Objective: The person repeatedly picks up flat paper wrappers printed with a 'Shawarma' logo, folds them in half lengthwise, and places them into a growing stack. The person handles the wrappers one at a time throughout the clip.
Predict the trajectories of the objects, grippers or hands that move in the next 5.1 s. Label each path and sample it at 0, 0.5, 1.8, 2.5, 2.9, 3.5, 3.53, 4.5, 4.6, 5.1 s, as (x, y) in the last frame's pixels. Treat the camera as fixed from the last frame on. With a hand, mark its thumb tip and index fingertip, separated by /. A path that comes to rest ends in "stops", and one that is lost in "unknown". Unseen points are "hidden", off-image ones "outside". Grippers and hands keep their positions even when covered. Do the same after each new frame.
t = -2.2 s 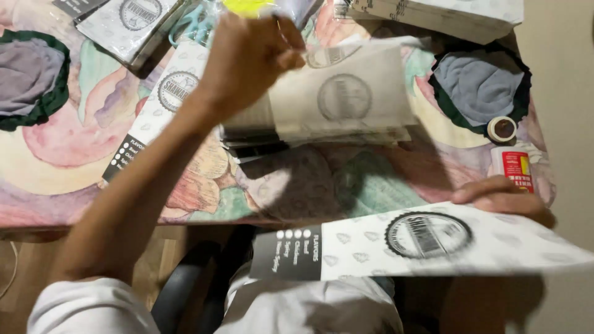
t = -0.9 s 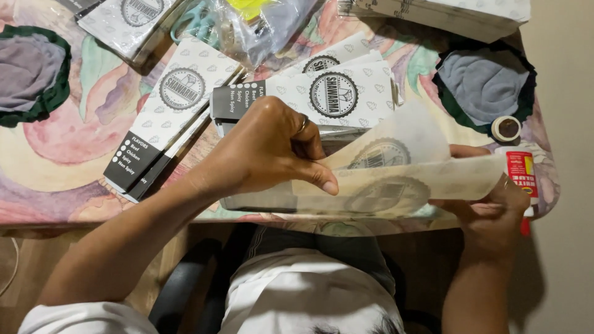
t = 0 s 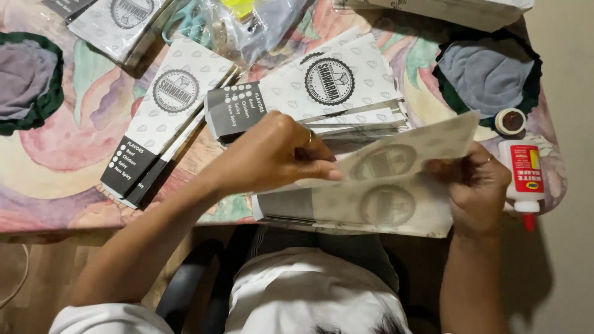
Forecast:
bunch of white Shawarma paper wrappers: (371, 186) (379, 186) (373, 189) (390, 194) (428, 201) (321, 99) (319, 97) (312, 108) (305, 107) (305, 107)
bunch of white Shawarma paper wrappers: (163, 116) (163, 116) (163, 116) (163, 116) (163, 116) (163, 116) (163, 116) (163, 116) (163, 116) (153, 108)
white Shawarma paper wrapper: hidden (386, 171) (313, 99) (313, 99) hidden hidden hidden hidden hidden hidden
white Shawarma paper wrapper: hidden hidden hidden (351, 139) (317, 97) hidden hidden hidden hidden hidden
left hand: (338, 167)/(320, 175) (335, 198)/(317, 187) (337, 189)/(333, 182) (308, 130)/(306, 133) (300, 98)/(294, 100) (242, 60)/(227, 55) (249, 68)/(232, 63) (294, 147)/(287, 77) (308, 158)/(289, 70) (192, 142)/(152, 116)
right hand: (431, 167)/(439, 154) (426, 186)/(472, 157) (435, 174)/(457, 160) (489, 217)/(491, 199) (535, 222)/(532, 198) (406, 80)/(401, 80) (408, 84)/(397, 83) (353, 144)/(307, 71) (337, 150)/(302, 66) (313, 146)/(296, 91)

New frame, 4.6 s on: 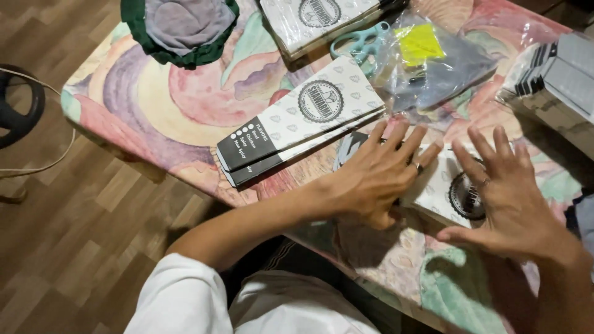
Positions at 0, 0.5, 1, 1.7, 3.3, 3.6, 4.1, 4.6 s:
bunch of white Shawarma paper wrappers: (299, 117) (310, 116) (463, 142) outside outside outside outside outside
white Shawarma paper wrapper: hidden hidden hidden hidden (518, 231) (478, 176) (483, 187) (483, 187)
left hand: (400, 223)/(441, 143) (301, 149)/(282, 109) (342, 146)/(336, 129) (457, 185)/(439, 179) (482, 177)/(468, 183) (455, 164)/(446, 164) (455, 273)/(447, 265) (476, 255)/(457, 254)
right hand: (439, 235)/(451, 144) (416, 218)/(424, 157) (537, 226)/(560, 164) outside outside outside (529, 306)/(567, 293) outside

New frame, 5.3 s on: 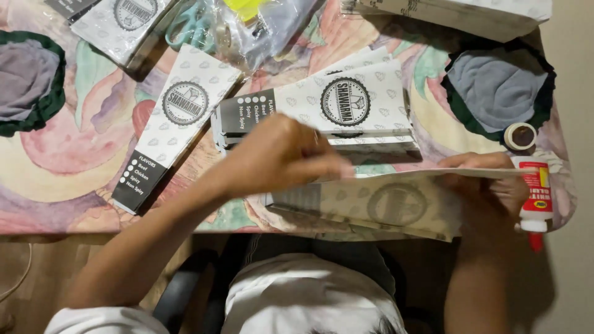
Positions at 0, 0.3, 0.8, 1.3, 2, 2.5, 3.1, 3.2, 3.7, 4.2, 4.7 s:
bunch of white Shawarma paper wrappers: (381, 199) (372, 197) (385, 202) (392, 230) (366, 199) (445, 260) (375, 200) (376, 199) (380, 206) (421, 214) (378, 195)
white Shawarma paper wrapper: hidden hidden (366, 176) (323, 94) (308, 100) hidden hidden hidden hidden hidden hidden
white Shawarma paper wrapper: hidden hidden hidden hidden hidden (355, 110) (314, 107) (314, 107) (314, 107) hidden hidden
white Shawarma paper wrapper: hidden hidden hidden hidden hidden hidden hidden hidden (379, 183) (318, 94) (303, 98)
left hand: (348, 166)/(323, 175) (337, 190)/(331, 186) (335, 170)/(313, 163) (316, 112)/(297, 105) (332, 205)/(323, 197) (329, 86)/(312, 81) (342, 178)/(301, 188) (341, 199)/(331, 194) (332, 205)/(309, 202) (294, 70)/(292, 81) (340, 193)/(324, 196)
right hand: (449, 177)/(461, 172) (435, 188)/(482, 158) (500, 227)/(453, 170) (485, 213)/(481, 196) (431, 190)/(480, 159) (534, 181)/(500, 194) (437, 179)/(453, 162) (432, 177)/(449, 161) (446, 199)/(483, 175) (536, 223)/(525, 199) (432, 171)/(448, 156)

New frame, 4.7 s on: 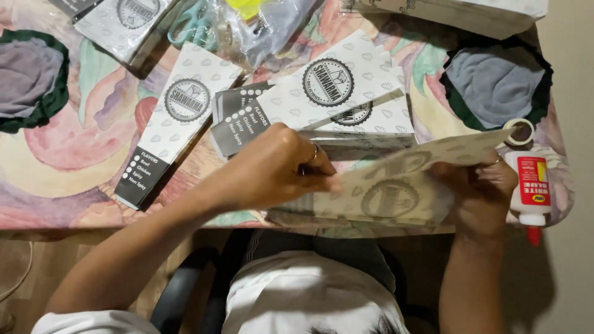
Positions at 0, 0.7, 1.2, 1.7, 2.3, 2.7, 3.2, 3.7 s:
bunch of white Shawarma paper wrappers: (381, 190) (378, 199) (421, 181) (415, 198) (370, 190) (364, 191) (367, 191) (437, 242)
white Shawarma paper wrapper: hidden hidden (347, 127) (320, 94) (305, 97) (305, 97) (305, 97) hidden
white Shawarma paper wrapper: hidden hidden hidden hidden hidden hidden (371, 163) (332, 93)
left hand: (343, 187)/(327, 191) (333, 191)/(304, 185) (324, 97)/(319, 98) (278, 63)/(274, 71) (327, 179)/(297, 187) (327, 188)/(314, 188) (324, 190)/(315, 188) (296, 50)/(289, 53)
right hand: (433, 166)/(449, 151) (471, 185)/(489, 149) (538, 151)/(572, 182) (552, 187)/(569, 195) (435, 166)/(452, 159) (430, 179)/(472, 156) (433, 192)/(459, 166) (550, 228)/(543, 214)

